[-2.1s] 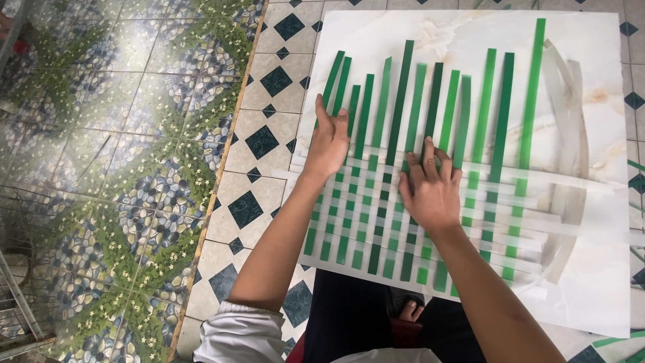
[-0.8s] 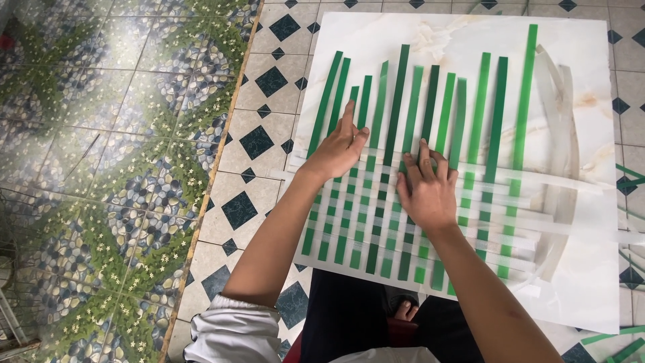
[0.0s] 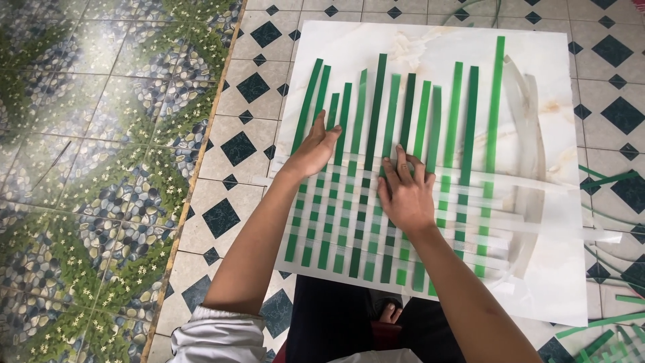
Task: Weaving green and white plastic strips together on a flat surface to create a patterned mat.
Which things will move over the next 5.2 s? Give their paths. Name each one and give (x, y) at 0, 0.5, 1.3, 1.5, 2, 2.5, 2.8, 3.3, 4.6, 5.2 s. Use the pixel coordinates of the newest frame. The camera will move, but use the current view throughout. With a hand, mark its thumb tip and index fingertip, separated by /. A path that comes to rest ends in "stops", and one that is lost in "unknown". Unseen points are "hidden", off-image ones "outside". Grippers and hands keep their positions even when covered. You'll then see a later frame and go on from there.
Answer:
left hand: (338, 126)/(322, 112) (338, 128)/(321, 114) (333, 124)/(323, 118) (334, 125)/(323, 120) (326, 122)/(319, 120) (329, 122)/(319, 123) (317, 123)/(311, 128) (327, 173)/(316, 144) stops

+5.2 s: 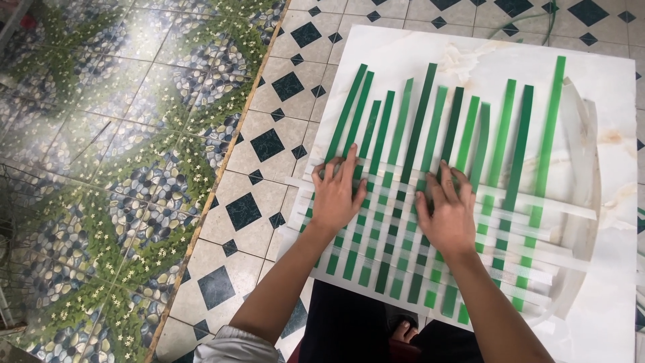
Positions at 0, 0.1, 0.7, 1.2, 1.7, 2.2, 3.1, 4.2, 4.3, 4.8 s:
curved translucent white plastic strip: (580, 187) (580, 187) (580, 187) (580, 187) (580, 187) (580, 187) (580, 187) (595, 182) stops
left hand: (364, 182)/(353, 145) (363, 181)/(348, 145) (363, 177)/(324, 141) (364, 178)/(324, 141) (366, 177)/(329, 142) (366, 178)/(331, 143) stops
right hand: (421, 193)/(428, 176) (421, 193)/(424, 176) (419, 194)/(416, 173) (420, 194)/(420, 174) (419, 193)/(422, 175) (422, 193)/(419, 174) (418, 190)/(426, 166) (585, 189)/(602, 177) (589, 189)/(604, 176) (579, 183)/(610, 177)

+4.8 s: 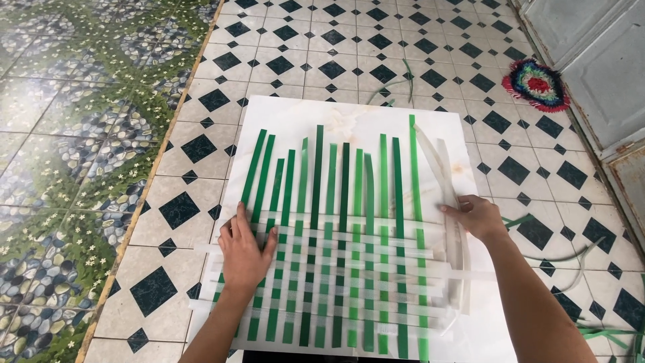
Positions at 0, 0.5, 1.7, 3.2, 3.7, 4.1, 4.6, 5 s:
left hand: (274, 231)/(240, 204) (249, 220)/(223, 199) (249, 255)/(220, 224) (265, 230)/(260, 195) (267, 231)/(254, 196) (257, 226)/(230, 188) (261, 217)/(233, 187) (257, 212)/(238, 190)
right hand: (442, 208)/(460, 200) (413, 179)/(430, 159) (273, 231)/(268, 219) (272, 232)/(273, 224) stops

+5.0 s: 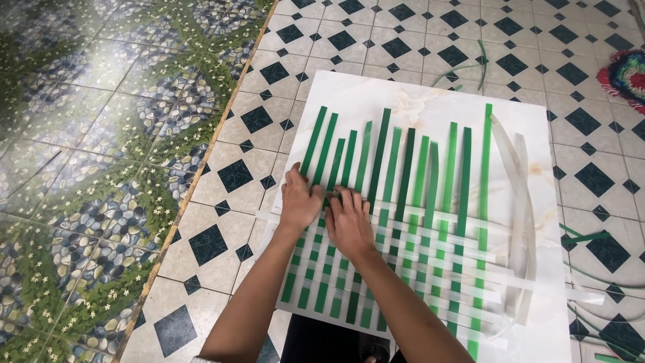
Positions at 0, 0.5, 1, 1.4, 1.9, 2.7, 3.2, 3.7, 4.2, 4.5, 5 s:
green plastic strip: (303, 171) (287, 207) (298, 196) (272, 208) (248, 207) (168, 221) (194, 209) (202, 208) (220, 204) (222, 212) (240, 214)
left hand: (316, 188)/(299, 164) (309, 181)/(300, 165) (293, 176)/(299, 164) (260, 204)/(264, 191) (239, 259)/(239, 257) (254, 242)/(260, 234) (284, 220)/(286, 222) (291, 228)/(292, 225) (293, 228)/(295, 225) stops
right hand: (329, 209)/(331, 206) (329, 209)/(322, 200) (327, 210)/(321, 200) (324, 211)/(316, 200) (326, 211)/(320, 199) (325, 210)/(318, 197) (311, 216)/(323, 201) (354, 199)/(364, 182) (370, 239)/(400, 211) (371, 239)/(398, 213) (370, 239)/(386, 216)

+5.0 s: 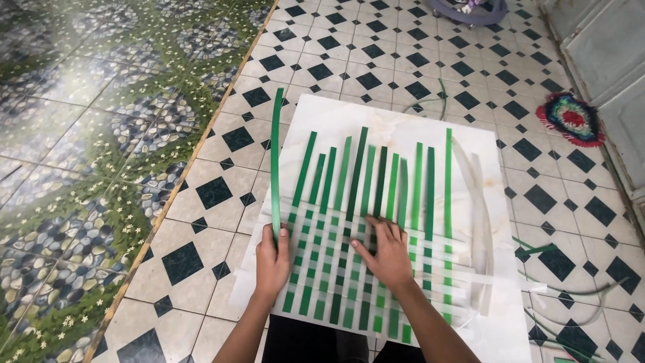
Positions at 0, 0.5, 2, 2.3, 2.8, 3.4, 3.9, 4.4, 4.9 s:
green plastic strip: (275, 171) (372, 147) (473, 172) (440, 176) (394, 174) (372, 165) stops
left hand: (280, 229)/(287, 231) (374, 229)/(376, 237) (329, 247)/(324, 233) stops
right hand: (353, 242)/(367, 221) (375, 241)/(367, 263) (475, 195)/(457, 208) (427, 215)/(419, 212) (390, 237)/(385, 235) (381, 237)/(379, 235) stops

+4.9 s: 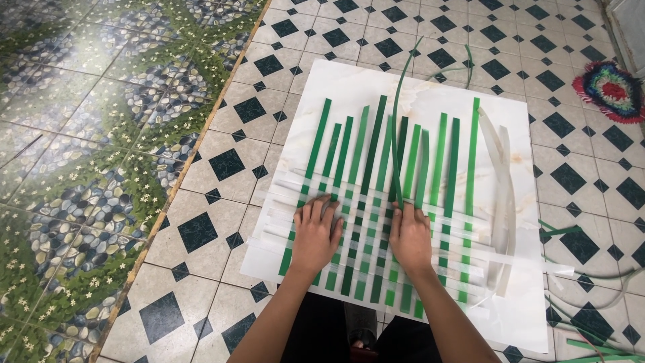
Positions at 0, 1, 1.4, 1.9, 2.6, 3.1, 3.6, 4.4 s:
green plastic strip: (393, 136) (399, 134) (407, 122) (376, 139) (351, 145) stops
left hand: (340, 220)/(338, 205) (341, 219)/(339, 205) (341, 220)/(338, 205) (301, 209)/(287, 180) (299, 198)/(283, 175) (297, 207)/(285, 185) (313, 208)/(295, 176) (319, 210)/(304, 182)

